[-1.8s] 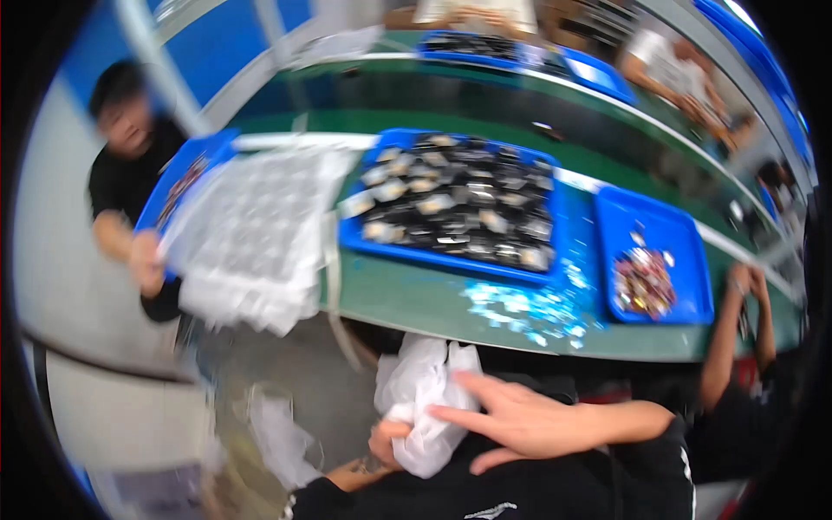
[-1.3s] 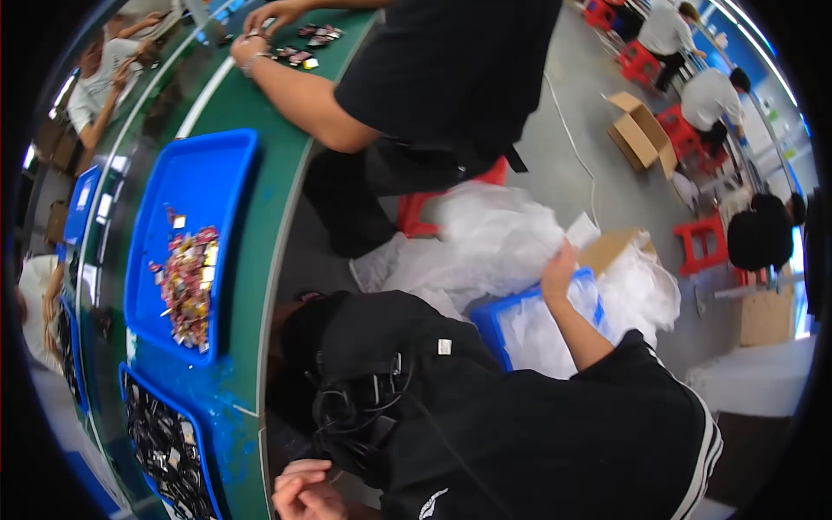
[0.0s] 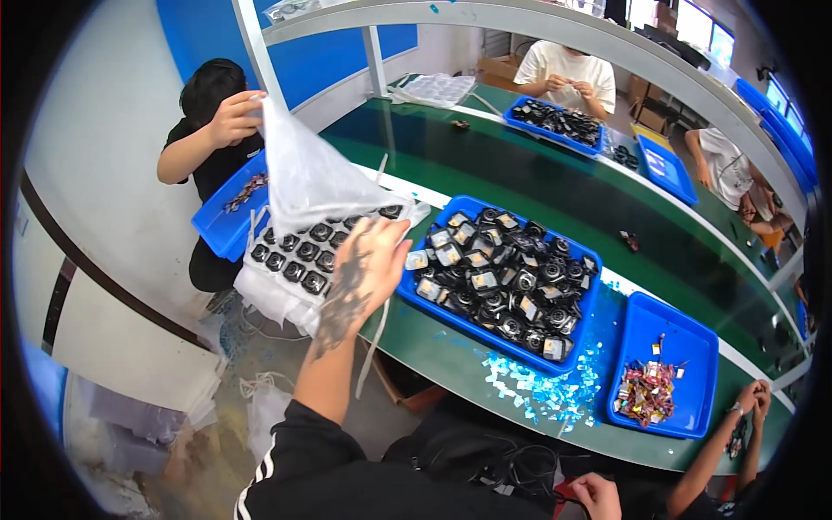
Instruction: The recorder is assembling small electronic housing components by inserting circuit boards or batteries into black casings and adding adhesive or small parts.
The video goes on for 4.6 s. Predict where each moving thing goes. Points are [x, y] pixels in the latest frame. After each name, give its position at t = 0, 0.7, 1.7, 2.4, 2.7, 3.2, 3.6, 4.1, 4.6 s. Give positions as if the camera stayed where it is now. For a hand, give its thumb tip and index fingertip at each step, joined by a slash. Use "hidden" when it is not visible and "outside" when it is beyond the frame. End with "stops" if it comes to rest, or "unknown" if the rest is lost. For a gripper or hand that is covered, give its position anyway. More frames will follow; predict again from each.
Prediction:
black watch casing: hidden [478, 287] [497, 356] [617, 385] [613, 382] [602, 397] [609, 413] [580, 423] [603, 415]
left hand: [399, 238]/[404, 222] [470, 305]/[472, 295] [495, 344]/[504, 330] [607, 370]/[620, 359] [605, 378]/[617, 363] [595, 382]/[608, 386] [583, 414]/[605, 390] [583, 440]/[584, 420] [605, 411]/[589, 416]
right hand: [577, 487]/[574, 490] [541, 348]/[540, 341] [578, 379]/[577, 370] [621, 396]/[633, 375] [612, 392]/[627, 369] [592, 418]/[604, 389] [605, 424]/[616, 396] [590, 422]/[601, 402] [605, 410]/[609, 416]

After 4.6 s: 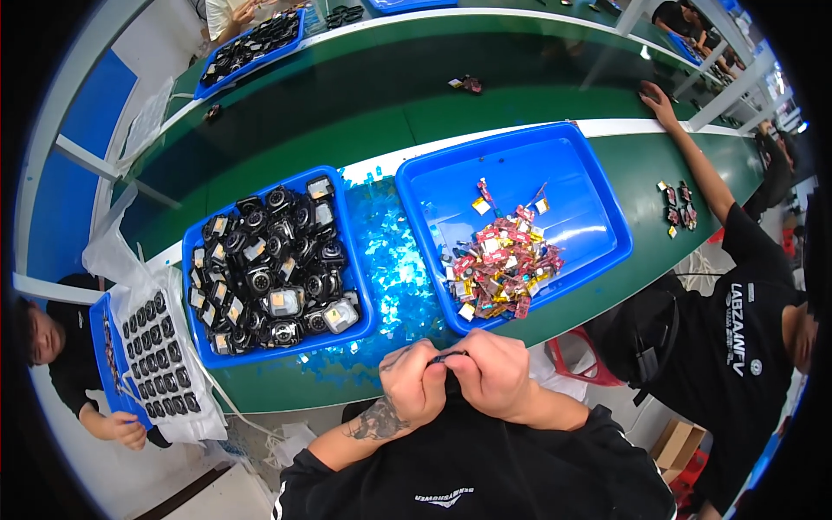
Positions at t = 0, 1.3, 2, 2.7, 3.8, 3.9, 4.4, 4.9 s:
black watch casing: [449, 356] hidden [318, 275] hidden [388, 269] [382, 263] [354, 253] [351, 250]
red circuit board with battery: hidden hidden hidden hidden [427, 284] [417, 270] [390, 240] [381, 250]
left hand: [447, 352]/[436, 361] [321, 247]/[335, 238] [316, 252]/[317, 240] [296, 249]/[309, 233] [424, 291]/[422, 279] [417, 282]/[414, 271] [388, 260]/[391, 256] [378, 271]/[388, 267]
right hand: [442, 356]/[456, 355] [539, 191]/[534, 179] [570, 273]/[573, 258] [547, 340]/[544, 330] [428, 273]/[432, 263] [419, 263]/[423, 252] [428, 275]/[420, 272] [406, 251]/[400, 239]

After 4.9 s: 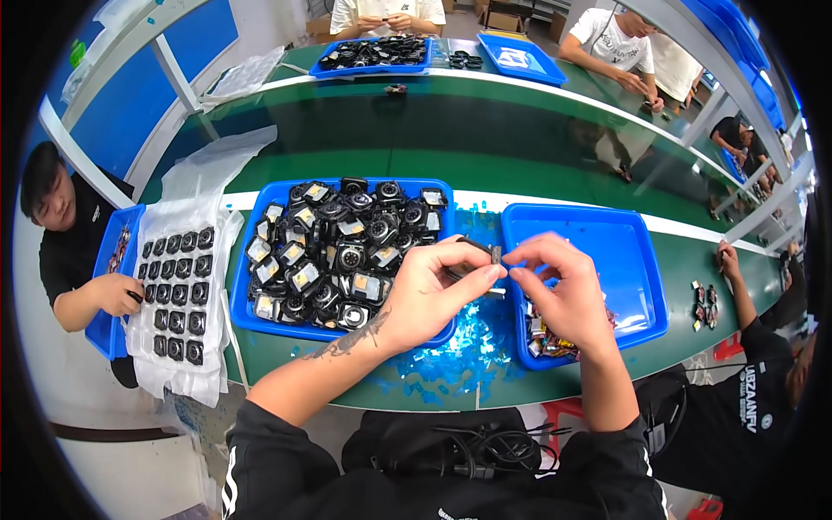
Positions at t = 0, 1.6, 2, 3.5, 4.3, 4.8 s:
black watch casing: [473, 253] hidden hidden [494, 278] [485, 256] [483, 293]
red circuit board with battery: [497, 263] hidden hidden [496, 313] [492, 299] [500, 308]
left hand: [495, 277]/[499, 279] [509, 261]/[516, 248] [518, 267]/[521, 250] [482, 295]/[492, 266] [471, 289]/[496, 262] [481, 321]/[493, 308]

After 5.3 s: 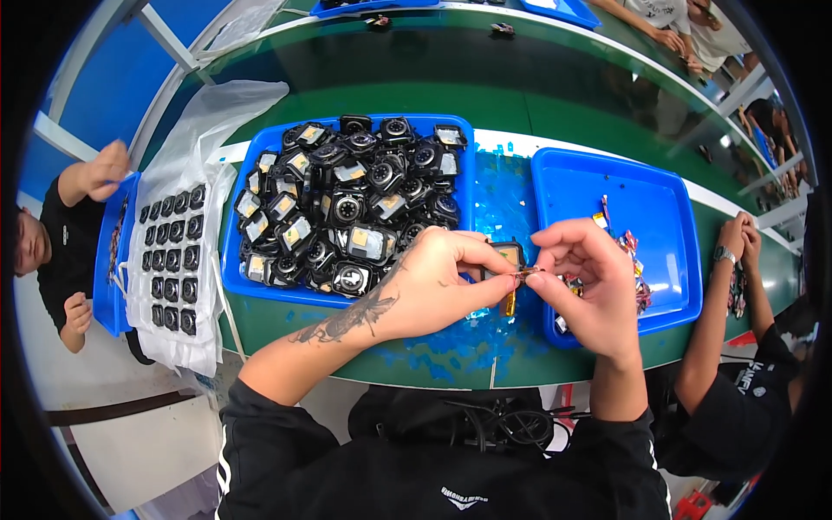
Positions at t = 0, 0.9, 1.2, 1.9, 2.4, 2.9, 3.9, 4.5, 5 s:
black watch casing: [503, 259] [492, 240] [490, 239] [492, 232] [489, 232] [478, 241] [614, 107] stops
red circuit board with battery: [519, 276] [499, 266] [497, 267] [508, 256] [505, 255] [484, 265] [611, 113] stops
black watch casing: hidden hidden hidden hidden hidden hidden [384, 198] [490, 202] [475, 204]
left hand: [507, 286]/[514, 277] [502, 267]/[511, 221] [508, 269]/[515, 217] [506, 265]/[514, 207] [507, 262]/[513, 208] [501, 260]/[505, 221] [393, 201]/[393, 185] [493, 216]/[491, 165] [499, 243]/[512, 217]
right hand: [534, 271]/[540, 240] [522, 255]/[542, 227] [522, 256]/[537, 222] [533, 257]/[547, 219] [532, 254]/[555, 211] [518, 257]/[532, 198] [582, 130]/[582, 128] [609, 197]/[611, 180] [612, 206]/[614, 203]

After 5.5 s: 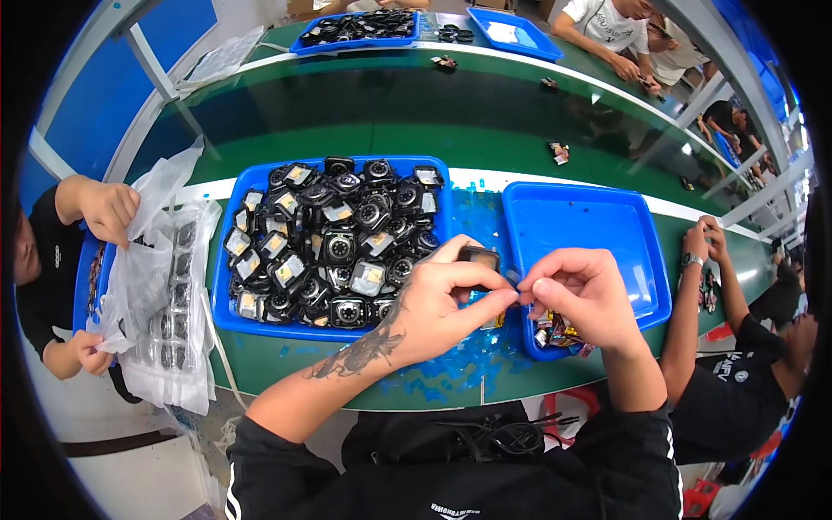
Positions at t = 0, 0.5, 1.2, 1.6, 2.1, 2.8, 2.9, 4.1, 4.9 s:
black watch casing: [477, 261] [485, 276] [476, 273] [456, 258] [490, 252] [500, 256] [501, 256] [492, 263] [492, 289]
red circuit board with battery: [511, 289] [517, 298] [521, 302] [511, 277] [510, 284] [496, 292] [497, 293] [515, 297] [516, 302]
left hand: [510, 307]/[502, 296] [508, 317]/[503, 307] [500, 313]/[504, 297] [494, 291]/[492, 280] [481, 277]/[487, 220] [491, 289]/[501, 243] [491, 289]/[501, 244] [491, 297]/[506, 275] [498, 313]/[498, 304]
right hand: [531, 287]/[526, 285] [526, 296]/[523, 286] [529, 303]/[521, 307] [523, 282]/[534, 284] [523, 274]/[516, 258] [504, 273]/[507, 265] [504, 274]/[508, 267] [531, 297]/[534, 276] [525, 305]/[527, 297]

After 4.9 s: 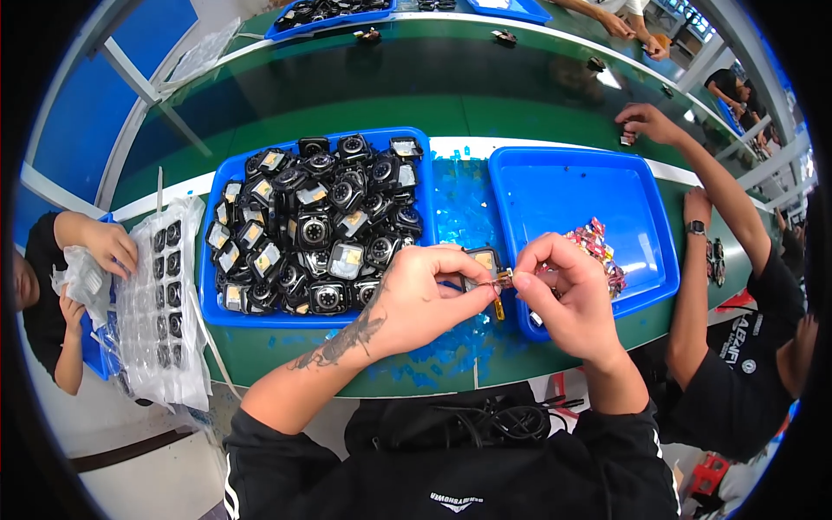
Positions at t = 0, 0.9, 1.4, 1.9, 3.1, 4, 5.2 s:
black watch casing: [480, 265] [492, 255] [503, 112] hidden [558, 122] stops
red circuit board with battery: [503, 281] [498, 276] [503, 124] hidden [562, 128] stops
black watch casing: hidden hidden hidden [352, 230] [452, 221] [490, 254] [479, 221]
red circuit board with battery: hidden hidden hidden hidden [613, 255] [527, 282] [488, 252]
left hand: [487, 292]/[487, 281] [489, 277]/[498, 226] [397, 237]/[391, 195] [350, 240]/[353, 228] [478, 240]/[478, 202] [504, 292]/[508, 279] [477, 251]/[478, 194]
right hand: [515, 283]/[517, 273] [508, 267]/[533, 246] [509, 126]/[520, 103] [503, 120]/[500, 126] [615, 256]/[631, 254] [525, 265]/[527, 277] [500, 243]/[501, 232]

